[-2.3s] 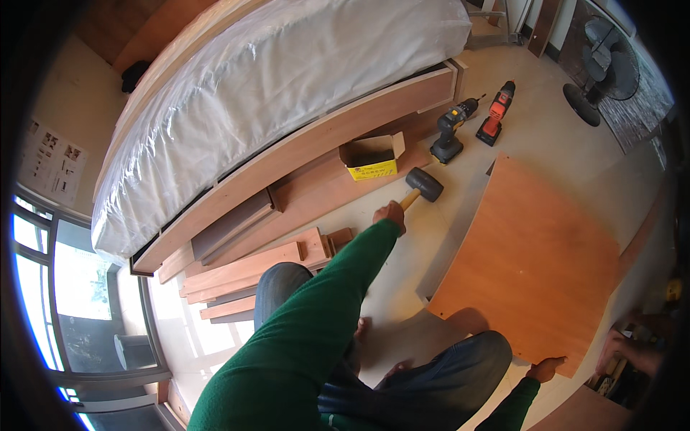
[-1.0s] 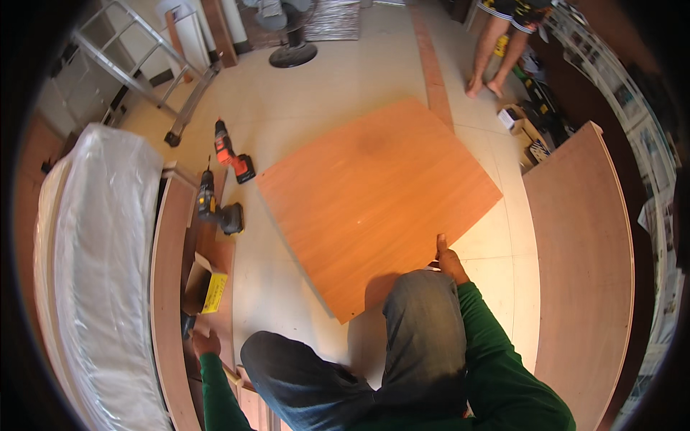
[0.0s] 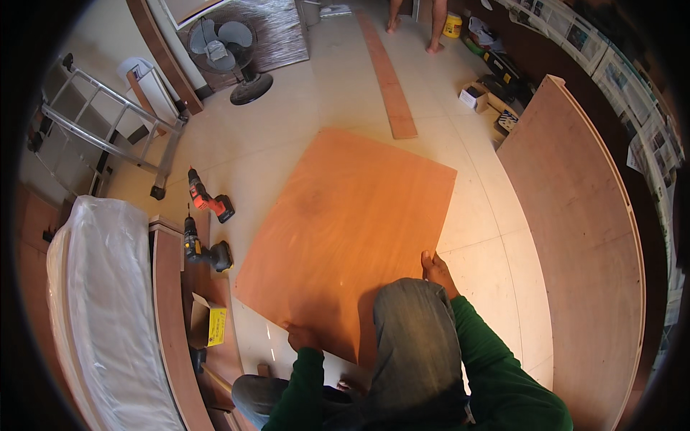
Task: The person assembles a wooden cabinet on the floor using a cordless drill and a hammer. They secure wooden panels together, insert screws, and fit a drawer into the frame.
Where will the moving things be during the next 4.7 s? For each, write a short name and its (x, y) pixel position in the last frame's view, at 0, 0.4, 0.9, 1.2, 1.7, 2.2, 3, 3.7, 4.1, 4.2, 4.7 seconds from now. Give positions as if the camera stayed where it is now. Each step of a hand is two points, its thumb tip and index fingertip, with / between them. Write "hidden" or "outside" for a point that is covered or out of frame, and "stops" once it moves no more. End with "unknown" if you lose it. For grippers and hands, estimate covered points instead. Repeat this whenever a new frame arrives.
wooden drawer base with two side panels: (347, 235) (333, 232) (304, 227) (306, 224) (320, 229) stops
narrow wooden board with one dark face: outside outside outside outside outside outside outside (162, 383) (270, 369) (296, 368) (341, 332)
left hand: (281, 322)/(300, 325) (309, 334)/(328, 332) (319, 313)/(340, 313) (308, 311)/(307, 314) (250, 411)/(223, 412) (255, 418)/(231, 416) outside/(223, 413) (203, 401)/(138, 340) (361, 374)/(349, 333) (382, 372)/(375, 341) (422, 339)/(422, 318)
right hand: (424, 250)/(419, 252) (408, 214)/(404, 215) (374, 191)/(374, 197) (388, 220)/(398, 208) (401, 201)/(420, 199) (405, 194)/(428, 190) (404, 196)/(422, 190) (385, 219)/(407, 216) (403, 232)/(403, 233) (422, 258)/(414, 269) (432, 321)/(424, 323)

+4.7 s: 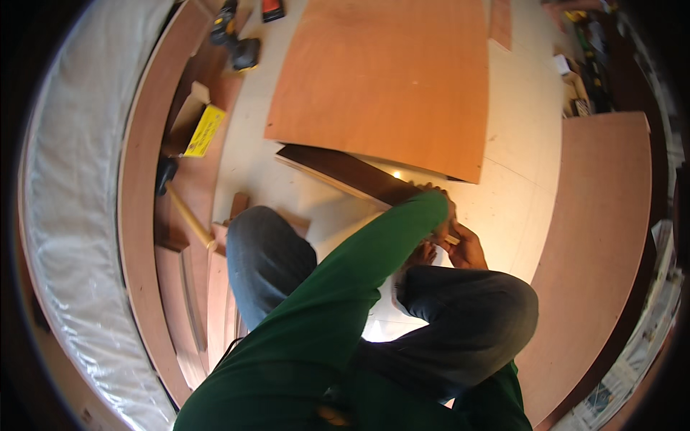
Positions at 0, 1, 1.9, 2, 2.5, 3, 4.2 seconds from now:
narrow wooden board with one dark face: (361, 183) (379, 169) (384, 178) (373, 177) (370, 174) (370, 165) (370, 178)
left hand: (434, 233)/(441, 212) (279, 145)/(273, 150) (338, 152)/(333, 158) (336, 153)/(333, 159) (320, 164)/(321, 170) (330, 158)/(323, 169) (334, 173)/(353, 183)
right hand: (459, 220)/(445, 217) (464, 190)/(458, 189) (452, 210)/(455, 201) (450, 211)/(454, 202) (448, 189)/(458, 186) (457, 180)/(473, 177) (443, 223)/(418, 221)

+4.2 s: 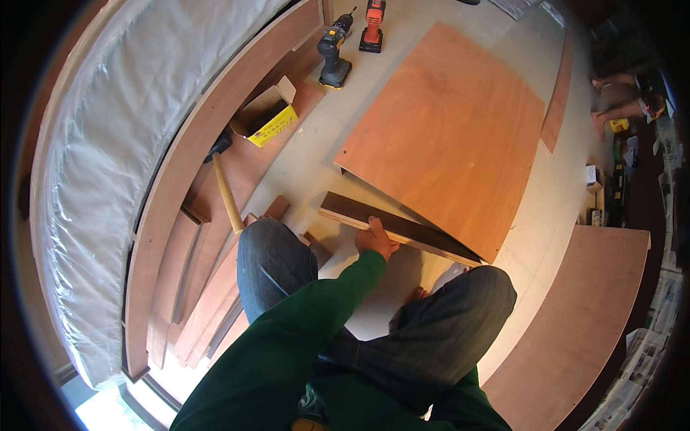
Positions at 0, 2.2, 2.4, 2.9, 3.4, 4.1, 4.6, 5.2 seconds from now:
wooden drawer base with two side panels: (451, 138) (451, 138) (451, 138) (451, 138) (451, 138) (451, 138) (468, 115) (471, 99)
narrow wooden board with one dark face: (401, 230) (422, 264) (452, 280) (420, 280) (423, 278) (426, 274) (472, 274) (472, 274)
left hand: (372, 214)/(383, 228) (336, 181)/(322, 165) (418, 212)/(424, 178) (363, 177)/(381, 147) (339, 172)/(364, 136) (355, 125)/(382, 90) (354, 116)/(381, 81) (342, 116)/(352, 85)
right hand: (443, 287)/(422, 278) (453, 315)/(449, 308) (506, 352)/(499, 350) (455, 363)/(450, 359) (456, 340)/(469, 341) (449, 334)/(456, 330) (513, 269)/(494, 264) (543, 209)/(535, 209)

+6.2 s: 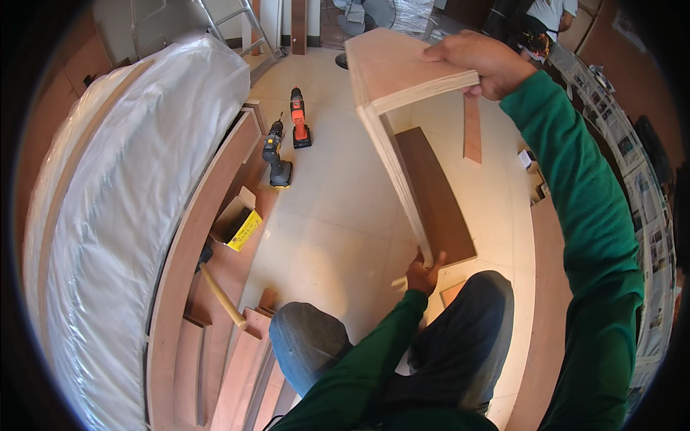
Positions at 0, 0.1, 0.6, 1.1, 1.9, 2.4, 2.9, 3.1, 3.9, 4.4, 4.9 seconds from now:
wooden drawer base with two side panels: (408, 162) (390, 170) (388, 187) (420, 190) (378, 191) (382, 192) (376, 188) stops
narrow wooden board with one dark face: (454, 294) (454, 294) (454, 294) (454, 294) (454, 294) (454, 294) (465, 327) (458, 341) (440, 201) (377, 247) (377, 252)
left hand: (443, 256)/(427, 245) (417, 272)/(407, 247) (356, 188)/(367, 189) (350, 206)/(369, 210) (310, 271)/(293, 246) (309, 248)/(299, 251) (304, 250)/(291, 255) (297, 245)/(285, 252) (286, 254)/(288, 261) (301, 259)/(289, 227) (305, 247)/(300, 226)
right hand: (420, 52)/(425, 65) (399, 59)/(402, 68) (424, 199)/(442, 209) (387, 227)/(402, 224) (296, 229)/(310, 219) (291, 229)/(309, 225) (452, 360)/(487, 333) (443, 366)/(479, 348) (482, 242)/(491, 229) (397, 251)/(400, 237) (384, 253)/(389, 246)

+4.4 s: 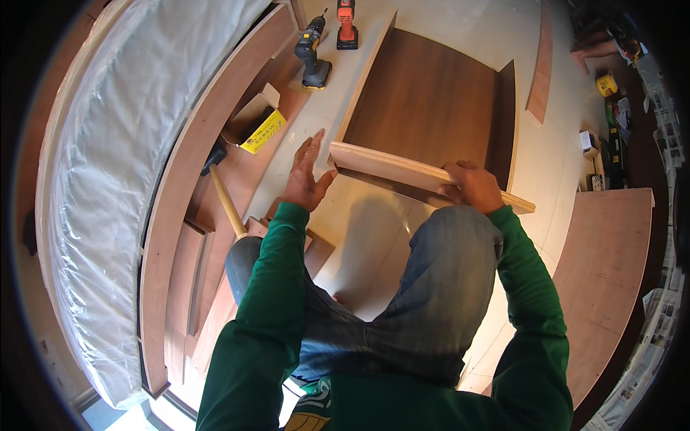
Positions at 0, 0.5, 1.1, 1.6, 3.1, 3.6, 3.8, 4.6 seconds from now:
narrow wooden board with one dark face: (420, 181) (434, 186) (437, 189) (432, 180) (400, 168) (409, 165) (410, 168) (423, 180)
left hand: (331, 173)/(323, 135) (338, 160)/(337, 136) (325, 153)/(329, 142) (335, 156)/(337, 141) (367, 154)/(355, 133) (379, 148)/(367, 125) (355, 156)/(345, 138) (353, 161)/(345, 146)
right hand: (441, 192)/(448, 177) (426, 189)/(434, 182) (449, 202)/(467, 166) (528, 192)/(510, 182) (488, 152)/(490, 153) (516, 150)/(516, 149) (538, 186)/(526, 178) (532, 204)/(518, 201)

